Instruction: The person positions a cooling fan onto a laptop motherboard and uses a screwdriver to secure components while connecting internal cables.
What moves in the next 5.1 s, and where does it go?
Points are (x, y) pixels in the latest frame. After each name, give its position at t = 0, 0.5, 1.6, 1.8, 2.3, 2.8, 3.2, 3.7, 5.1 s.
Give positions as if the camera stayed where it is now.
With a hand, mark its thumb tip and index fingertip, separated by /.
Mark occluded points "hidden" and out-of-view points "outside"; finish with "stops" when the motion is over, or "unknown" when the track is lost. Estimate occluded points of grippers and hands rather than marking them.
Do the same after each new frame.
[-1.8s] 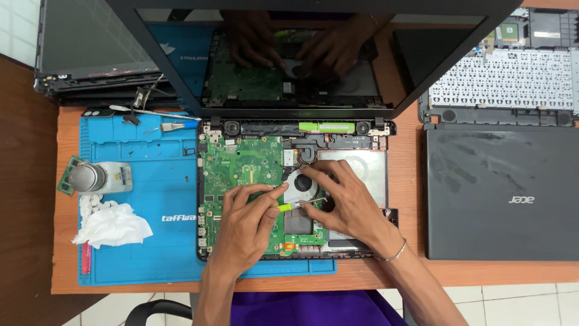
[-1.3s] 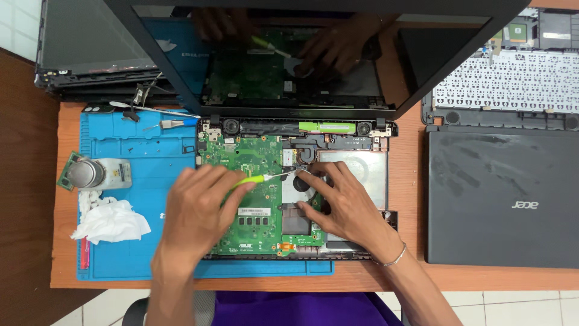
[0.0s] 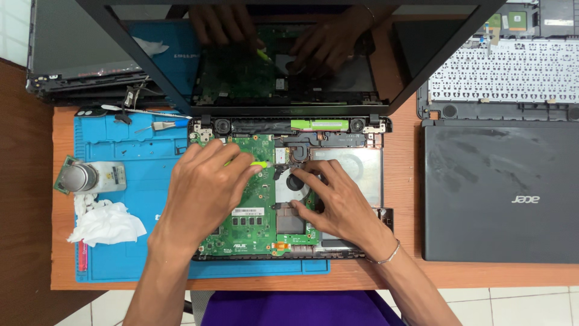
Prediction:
green-handled screwdriver: (263, 165) (263, 165) (261, 166) (256, 168) (249, 169) (251, 168) (251, 170) (260, 165) (264, 166)
left hand: (257, 170)/(247, 166) (255, 171)/(247, 166) (252, 172)/(243, 168) (248, 175)/(238, 171) (240, 176)/(232, 171) (243, 177)/(234, 170) (242, 179)/(234, 172) (250, 171)/(244, 166) (259, 171)/(250, 170)

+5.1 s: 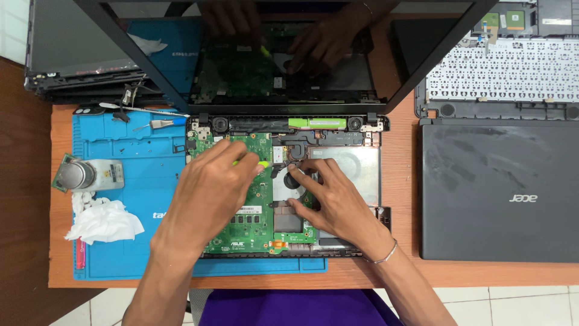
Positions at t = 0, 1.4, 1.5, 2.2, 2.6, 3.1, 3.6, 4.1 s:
left hand: (257, 169)/(248, 169) (255, 180)/(264, 165) (255, 180)/(267, 164) (267, 171)/(267, 161) (261, 168)/(259, 166) (276, 170)/(278, 162) (276, 170)/(278, 160) (277, 170)/(282, 159)
right hand: (292, 204)/(291, 169) (292, 204)/(291, 168) (292, 204)/(291, 169) (293, 205)/(297, 169) (310, 191)/(312, 166) (313, 188)/(313, 169) (314, 187)/(313, 169) (313, 188)/(316, 175)

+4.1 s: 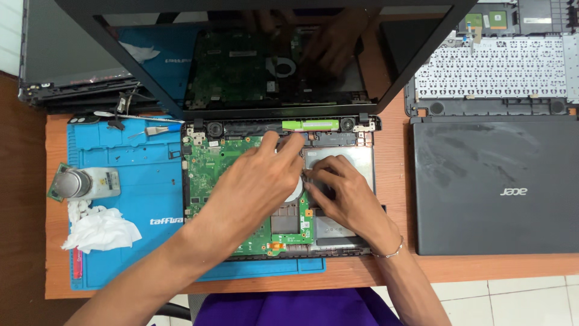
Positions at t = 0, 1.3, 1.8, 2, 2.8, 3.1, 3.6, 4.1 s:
green-handled screwdriver: hidden hidden hidden hidden hidden hidden (256, 154) (278, 199)
left hand: (270, 172)/(275, 161) (271, 169)/(271, 161) (269, 173)/(268, 167) (268, 165)/(266, 158) (251, 177)/(261, 160) (249, 174)/(259, 160) (247, 161)/(234, 165) (267, 181)/(276, 162)
right hand: (307, 190)/(309, 177) (305, 191)/(306, 172) (306, 191)/(306, 172) (305, 191)/(307, 173) (306, 192)/(308, 173) (306, 192)/(308, 173) (294, 204)/(289, 176) (295, 204)/(289, 177)

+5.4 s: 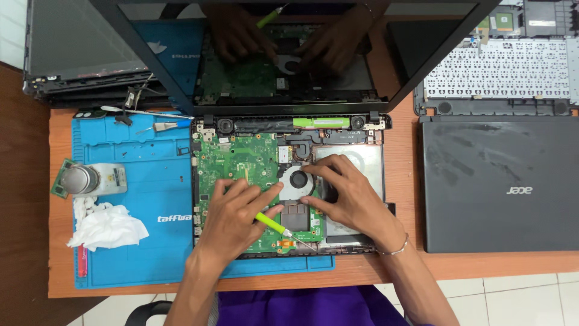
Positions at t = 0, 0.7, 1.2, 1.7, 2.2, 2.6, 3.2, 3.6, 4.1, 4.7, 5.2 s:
green-handled screwdriver: (280, 228) (280, 228) (286, 223) (293, 209) (295, 215) (295, 211) (293, 216) (292, 217) (289, 220) (270, 226) (265, 225)
left hand: (279, 211)/(280, 185) (278, 209)/(281, 184) (279, 204)/(279, 181) (284, 204)/(283, 179) (285, 206)/(288, 184) (279, 211)/(287, 184) (281, 213)/(286, 189) (280, 214)/(286, 188) (274, 223)/(282, 191) (266, 234)/(261, 206) (267, 234)/(256, 211)
right hand: (304, 202)/(304, 169) (309, 200)/(307, 174) (304, 199)/(304, 175) (307, 198)/(307, 171) (309, 198)/(306, 172) (312, 195)/(311, 170) (316, 192)/(308, 174) (314, 194)/(306, 174) (317, 198)/(297, 179) (314, 204)/(289, 181) (317, 202)/(289, 180)

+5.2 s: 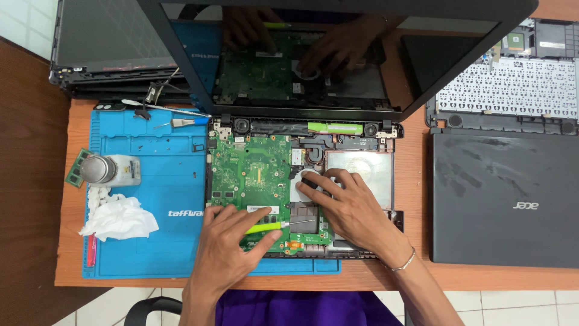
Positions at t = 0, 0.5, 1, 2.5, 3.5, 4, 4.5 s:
green-handled screwdriver: (275, 225) (239, 214) (166, 206) (264, 213) (263, 213) (268, 221) (268, 221)
left hand: (277, 235)/(267, 211) (229, 217)/(230, 211) (157, 216)/(159, 216) (255, 222)/(255, 210) (252, 222)/(254, 210) (259, 231)/(259, 220) (258, 229)/(256, 220)
right hand: (327, 206)/(301, 182) (331, 213)/(297, 181) (312, 207)/(297, 182) (297, 215)/(298, 205) (296, 220)/(295, 205) (299, 222)/(293, 204) (296, 220)/(296, 210)

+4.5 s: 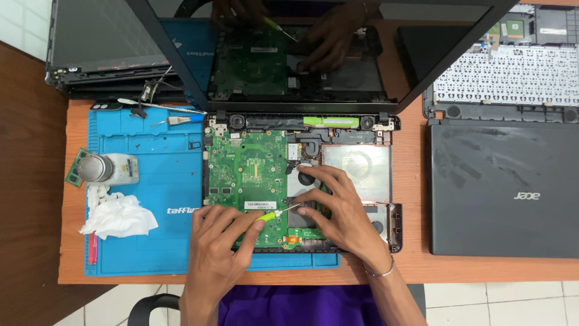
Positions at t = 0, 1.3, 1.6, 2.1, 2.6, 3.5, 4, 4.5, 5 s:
left hand: (260, 223)/(258, 214) (268, 224)/(265, 213) (263, 224)/(260, 214) (262, 216)/(255, 212) (267, 221)/(271, 209) (271, 211)/(269, 204) (277, 211)/(275, 203) (282, 210)/(273, 204) (273, 212)/(271, 207)
right hand: (298, 214)/(298, 204) (299, 213)/(304, 207) (296, 217)/(301, 203) (298, 213)/(293, 188) (299, 212)/(293, 187) (308, 198)/(304, 179) (310, 198)/(306, 178) (307, 199)/(317, 164) (307, 199)/(318, 166)

